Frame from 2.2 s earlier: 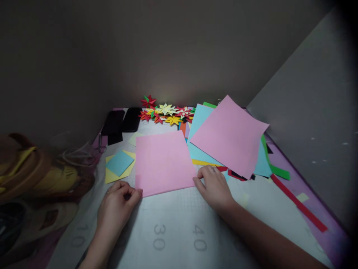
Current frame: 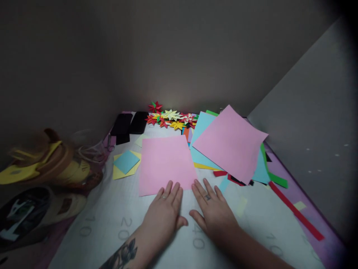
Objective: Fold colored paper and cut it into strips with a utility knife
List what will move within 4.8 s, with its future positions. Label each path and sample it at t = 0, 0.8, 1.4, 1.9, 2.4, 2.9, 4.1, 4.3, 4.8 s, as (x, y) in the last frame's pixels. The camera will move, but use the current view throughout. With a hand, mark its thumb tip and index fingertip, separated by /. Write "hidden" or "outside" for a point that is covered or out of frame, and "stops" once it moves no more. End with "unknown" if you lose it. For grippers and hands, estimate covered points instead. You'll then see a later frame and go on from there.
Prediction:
pink paper sheet: (167, 164) (169, 163) (169, 163) (167, 159) (171, 153) (152, 133) (166, 166) (166, 166) (167, 171)
left hand: (181, 216)/(182, 190) (163, 210)/(166, 191) (151, 205)/(153, 188) (163, 199)/(164, 187) (165, 177)/(166, 176) (160, 163)/(165, 143) (141, 188)/(142, 191) (142, 180)/(139, 188) (144, 193)/(148, 184)
right hand: (195, 208)/(192, 186) (168, 224)/(169, 193) (196, 217)/(194, 196) (189, 204)/(187, 185) (189, 204)/(187, 187) (198, 196)/(195, 179) (193, 181)/(194, 188) (192, 175)/(199, 185) (195, 182)/(189, 182)

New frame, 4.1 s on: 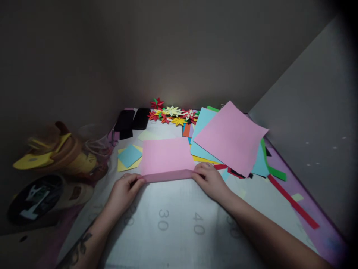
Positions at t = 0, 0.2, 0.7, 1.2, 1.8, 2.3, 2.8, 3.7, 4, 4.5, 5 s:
pink paper sheet: (167, 159) (168, 159) (168, 164) (169, 160) (168, 158) (168, 165) (168, 159) (168, 166) (169, 168) (168, 161) (169, 160)
left hand: (144, 179)/(144, 183) (145, 172)/(142, 179) (147, 183)/(151, 175) (144, 178)/(144, 184) (146, 168)/(142, 176) (146, 182)/(151, 173) (145, 173)/(143, 182) (152, 193)/(163, 186) (157, 202)/(166, 190) (145, 184)/(149, 182) (146, 177)/(143, 184)
right hand: (194, 173)/(194, 180) (193, 168)/(199, 177) (195, 174)/(190, 174) (196, 172)/(198, 180) (195, 165)/(197, 173) (197, 177)/(188, 174) (195, 168)/(198, 177) (196, 185)/(182, 182) (191, 195)/(178, 186) (198, 178)/(192, 179) (196, 172)/(199, 179)

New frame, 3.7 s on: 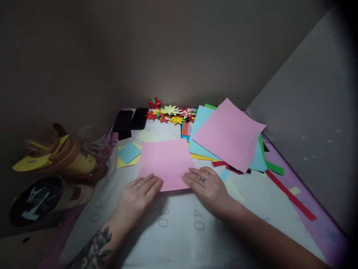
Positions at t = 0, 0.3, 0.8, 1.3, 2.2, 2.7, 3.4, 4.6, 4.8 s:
left hand: (151, 192)/(162, 184) (157, 200)/(166, 188) (144, 183)/(148, 181) (145, 176)/(143, 184) (144, 173)/(141, 180) stops
right hand: (195, 182)/(181, 180) (190, 192)/(177, 184) (197, 175)/(191, 177) (195, 169)/(198, 176) (196, 165)/(199, 171) stops

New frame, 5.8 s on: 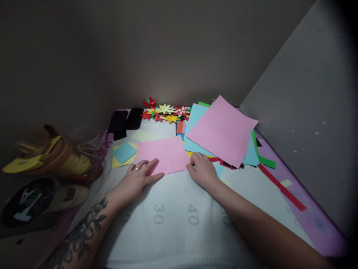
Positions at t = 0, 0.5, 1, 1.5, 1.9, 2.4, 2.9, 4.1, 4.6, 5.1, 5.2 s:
pink paper sheet: (162, 155) (162, 156) (162, 155) (162, 157) (162, 156) (162, 157) (160, 156) (143, 151) (151, 159) (159, 167) (157, 167)
left hand: (144, 177)/(164, 175) (149, 177)/(164, 175) (153, 186)/(163, 175) (132, 197)/(140, 183) (159, 176)/(157, 170) (157, 179)/(150, 161) (150, 179)/(148, 162) (145, 159)/(146, 156) (163, 171)/(166, 160) (132, 192)/(147, 177) (128, 192)/(145, 177)
right hand: (190, 163)/(192, 166) (175, 181)/(167, 173) (172, 182)/(164, 175) (191, 176)/(185, 169) (192, 175)/(189, 168) (186, 169)/(185, 165) (172, 177)/(175, 156) (168, 209)/(162, 186) (178, 174)/(167, 163) (186, 173)/(174, 167) (188, 174)/(173, 169)

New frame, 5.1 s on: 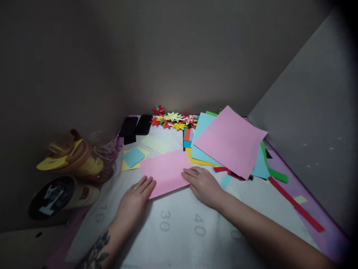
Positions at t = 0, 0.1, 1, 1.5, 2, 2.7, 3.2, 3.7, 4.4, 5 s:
pink paper sheet: (166, 173) (164, 173) (165, 170) (166, 175) (165, 168) (165, 167) (165, 168) (163, 169) (160, 169) (165, 167)
left hand: (140, 196)/(154, 182) (136, 196)/(153, 182) (141, 173)/(141, 180) (142, 188)/(146, 184) (141, 173)/(140, 181) (141, 172)/(139, 179) (142, 172)/(139, 179) (145, 181)/(144, 176) (147, 183)/(144, 161) (156, 172)/(160, 166)
right hand: (193, 181)/(181, 174) (195, 181)/(180, 175) (188, 165)/(193, 173) (193, 175)/(184, 176) (190, 166)/(192, 173) (192, 168)/(193, 173) (192, 170)/(193, 175) (189, 175)/(188, 172) (172, 177)/(168, 175) (173, 168)/(170, 164)

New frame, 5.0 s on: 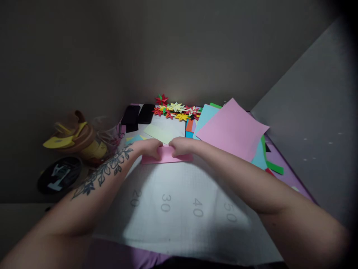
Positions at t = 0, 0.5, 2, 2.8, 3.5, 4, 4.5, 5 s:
pink paper sheet: (167, 155) (167, 155) (168, 154) (167, 154) (167, 154) (166, 154) (169, 153) (174, 169)
left hand: (158, 159)/(161, 154) (159, 160)/(160, 153) (158, 158)/(160, 148) (157, 179)/(159, 166) (152, 178)/(153, 165) (164, 176)/(164, 163) (164, 155)/(166, 151) (173, 174)/(177, 170)
right hand: (174, 156)/(171, 153) (176, 158)/(172, 155) (170, 173)/(165, 164) (171, 173)/(165, 164) (175, 175)/(173, 161) (185, 172)/(186, 159) (182, 168)/(176, 160) (185, 167)/(183, 163)

